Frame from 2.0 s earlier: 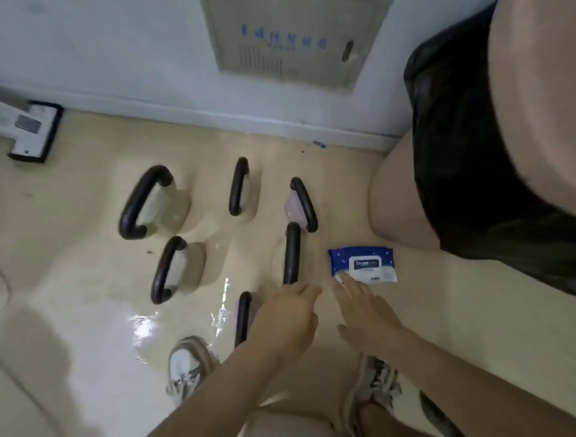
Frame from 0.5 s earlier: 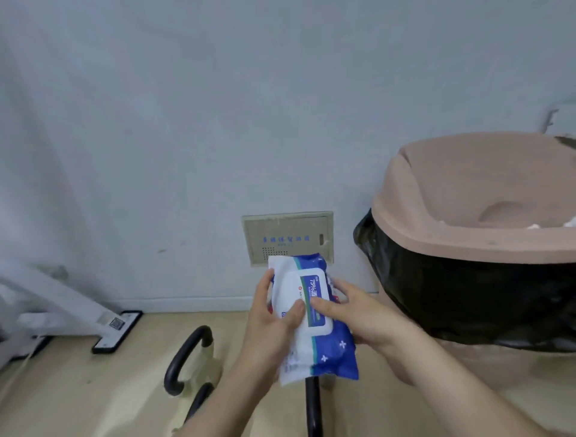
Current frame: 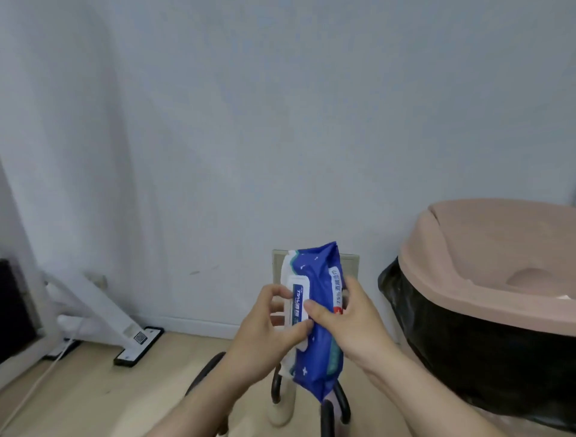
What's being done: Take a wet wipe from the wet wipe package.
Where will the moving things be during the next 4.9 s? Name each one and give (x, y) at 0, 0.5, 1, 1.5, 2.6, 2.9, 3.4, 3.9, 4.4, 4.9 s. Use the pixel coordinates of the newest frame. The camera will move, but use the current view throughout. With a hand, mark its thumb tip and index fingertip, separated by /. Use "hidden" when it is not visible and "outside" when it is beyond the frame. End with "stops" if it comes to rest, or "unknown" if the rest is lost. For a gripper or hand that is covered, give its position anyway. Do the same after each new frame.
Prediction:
blue and white wet wipe package: (313, 317) (300, 316) (317, 319) (310, 308) (309, 313) (307, 317) (308, 321) (306, 322) (308, 319) (301, 326)
white wet wipe: hidden hidden hidden hidden hidden hidden (294, 310) (281, 299) (277, 304) (275, 309)
left hand: (313, 319)/(296, 296) (285, 333)/(294, 290) (277, 314)/(290, 298) (288, 301)/(286, 296) (301, 315)/(313, 311) (293, 314)/(287, 316) (288, 314)/(287, 324) (266, 289)/(268, 292) (279, 282)/(267, 303) (292, 312)/(273, 314)
right hand: (302, 301)/(321, 281) (319, 291)/(307, 297) (330, 300)/(326, 303) (325, 299)/(326, 291) (318, 310)/(325, 290) (312, 313)/(319, 294) (309, 315)/(315, 301) (311, 308)/(321, 295) (310, 313)/(317, 298) (303, 316)/(307, 298)

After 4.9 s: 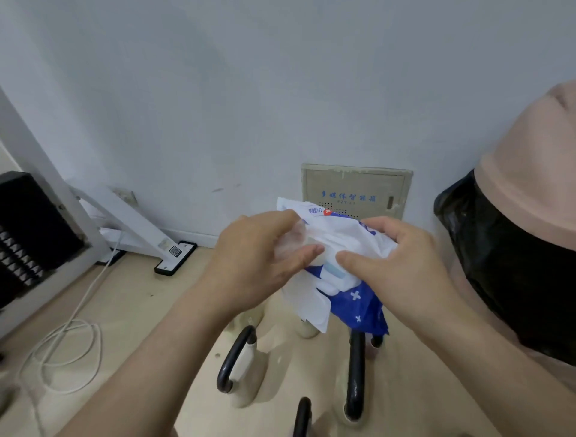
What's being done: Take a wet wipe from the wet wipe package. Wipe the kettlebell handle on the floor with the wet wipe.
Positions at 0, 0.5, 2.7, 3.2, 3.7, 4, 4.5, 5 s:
blue and white wet wipe package: (335, 265) (341, 262) (426, 406) stops
white wet wipe: (297, 240) (284, 255) (377, 358) (398, 340) (389, 308) (389, 308) (387, 346) (321, 423)
left hand: (322, 245)/(294, 246) (287, 241)/(291, 257) (408, 329)/(393, 331) (382, 274)/(377, 302) (347, 250)/(349, 261) (326, 250)/(331, 262) (321, 306)/(339, 302) (291, 400)/(299, 399)
right hand: (339, 251)/(346, 226) (354, 248)/(361, 221) unknown

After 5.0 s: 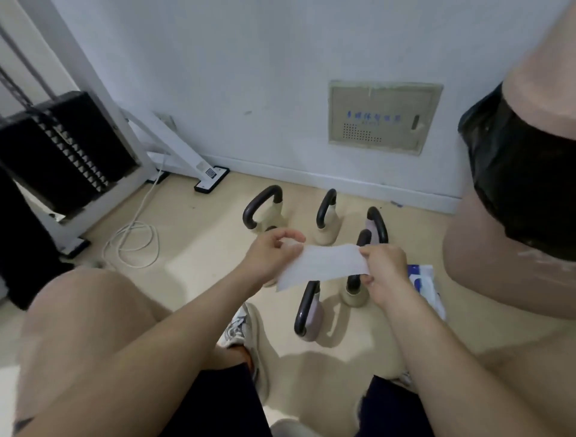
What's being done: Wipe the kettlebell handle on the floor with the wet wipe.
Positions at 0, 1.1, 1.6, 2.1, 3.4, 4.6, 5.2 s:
white wet wipe: (321, 263) (308, 297) (310, 294) (304, 309) (324, 341) (315, 352) (322, 342)
purple kettlebell with black handle: (309, 313) (310, 299) (312, 296) (311, 310) (311, 323) (310, 328) (311, 329)
left hand: (300, 242)/(306, 241) (314, 308)/(312, 313) (306, 302)/(302, 309) (291, 308)/(293, 303) (329, 357)/(327, 350) (303, 359)/(312, 355) (303, 334)/(303, 332)
right hand: (363, 254)/(366, 244) (313, 302)/(309, 300) (322, 291)/(311, 283) (328, 311)/(324, 301) (325, 350)/(327, 345) (300, 351)/(307, 353) (312, 332)/(315, 334)

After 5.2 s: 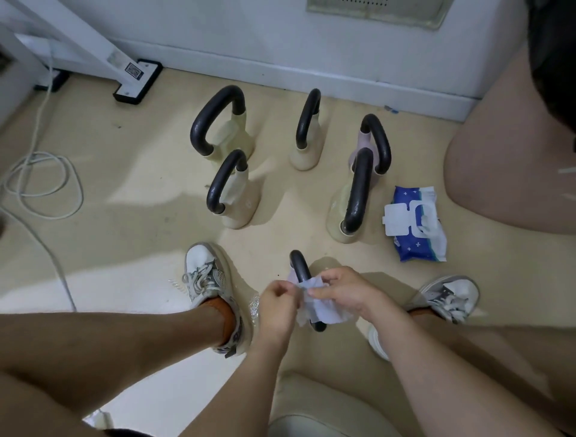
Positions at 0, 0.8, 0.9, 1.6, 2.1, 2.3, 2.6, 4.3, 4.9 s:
white wet wipe: (319, 301) (297, 287) (299, 292) (293, 282) (284, 254) (302, 265) (308, 276) (306, 282) (307, 287)
left hand: (294, 293)/(293, 291) (306, 319)/(285, 289) (292, 308)/(277, 288) (297, 277)/(284, 274) (285, 250)/(281, 249) (292, 239)/(307, 240) (295, 241)/(311, 243) (317, 280)/(314, 284) (323, 294)/(320, 303)
right hand: (305, 290)/(309, 292) (297, 280)/(301, 279) (295, 282)/(297, 278) (293, 278)/(301, 282) (286, 250)/(292, 251) (294, 248)/(288, 258) (303, 248)/(296, 256) (315, 294)/(309, 296) (311, 268)/(299, 242)

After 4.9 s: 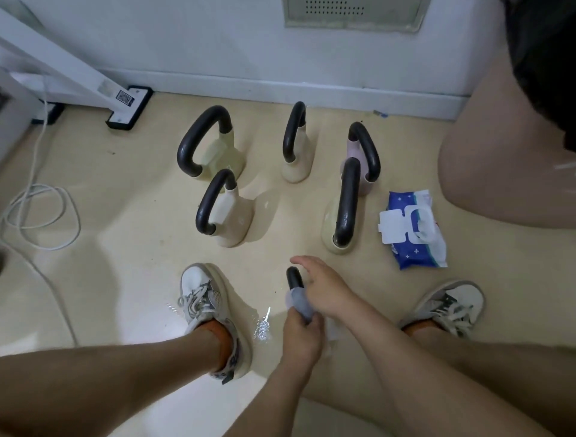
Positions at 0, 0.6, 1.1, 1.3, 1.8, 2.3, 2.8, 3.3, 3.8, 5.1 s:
white wet wipe: (301, 305) (316, 287) (327, 274) (299, 295) (273, 278) (338, 288) (405, 268) (425, 275) (419, 273) (382, 281)
purple kettlebell with black handle: (300, 299) (279, 302) (275, 301) (295, 298) (284, 293) (350, 300) (383, 269) (386, 271) (387, 269) (376, 260)
left hand: (318, 312)/(316, 321) (315, 284)/(323, 263) (313, 290)/(319, 283) (286, 315)/(285, 303) (274, 278)/(278, 271) (334, 292)/(333, 295) (401, 263)/(395, 255) (420, 274)/(417, 272) (413, 269)/(410, 263) (395, 285)/(399, 280)
right hand: (303, 285)/(291, 258) (329, 293)/(325, 258) (331, 293)/(313, 267) (307, 301)/(289, 286) (287, 310)/(290, 309) (360, 311)/(369, 309) (407, 281)/(409, 273) (425, 224)/(423, 210) (416, 216)/(421, 209) (378, 260)/(374, 265)

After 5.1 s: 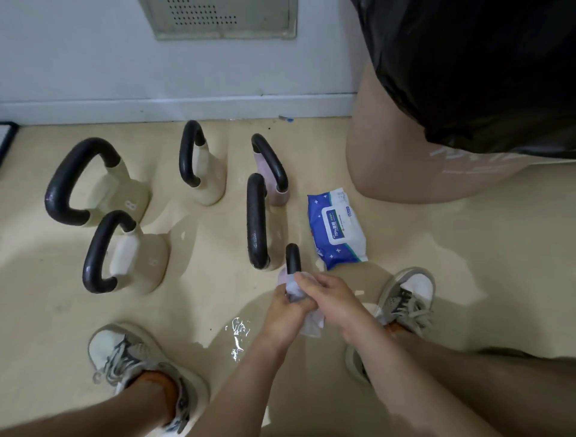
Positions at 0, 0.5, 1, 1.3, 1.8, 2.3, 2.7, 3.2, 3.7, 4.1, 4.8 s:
white wet wipe: (302, 299) (293, 273) (282, 246) (286, 259) (293, 287) (297, 287) (300, 315) (290, 304) hidden hidden (228, 337)
purple kettlebell with black handle: (293, 278) (293, 273) (296, 295) (295, 300) (293, 279) (295, 276) (293, 283) (290, 280) (259, 338) (246, 341) (229, 341)
left hand: (315, 300)/(318, 295) (290, 297)/(295, 294) (283, 278)/(293, 284) (283, 300)/(294, 294) (289, 299)/(298, 289) (300, 287)/(305, 288) (312, 323)/(306, 306) (300, 304)/(299, 311) (248, 340)/(245, 332) (279, 335)/(280, 321) (220, 340)/(220, 340)
right hand: (295, 279)/(293, 284) (289, 277)/(291, 275) (281, 244)/(283, 245) (279, 259)/(283, 255) (271, 339)/(267, 331) (301, 296)/(291, 301) (308, 308)/(293, 305) (309, 267)/(311, 256) (288, 328)/(274, 330) (299, 331)/(282, 312) (227, 345)/(236, 339)

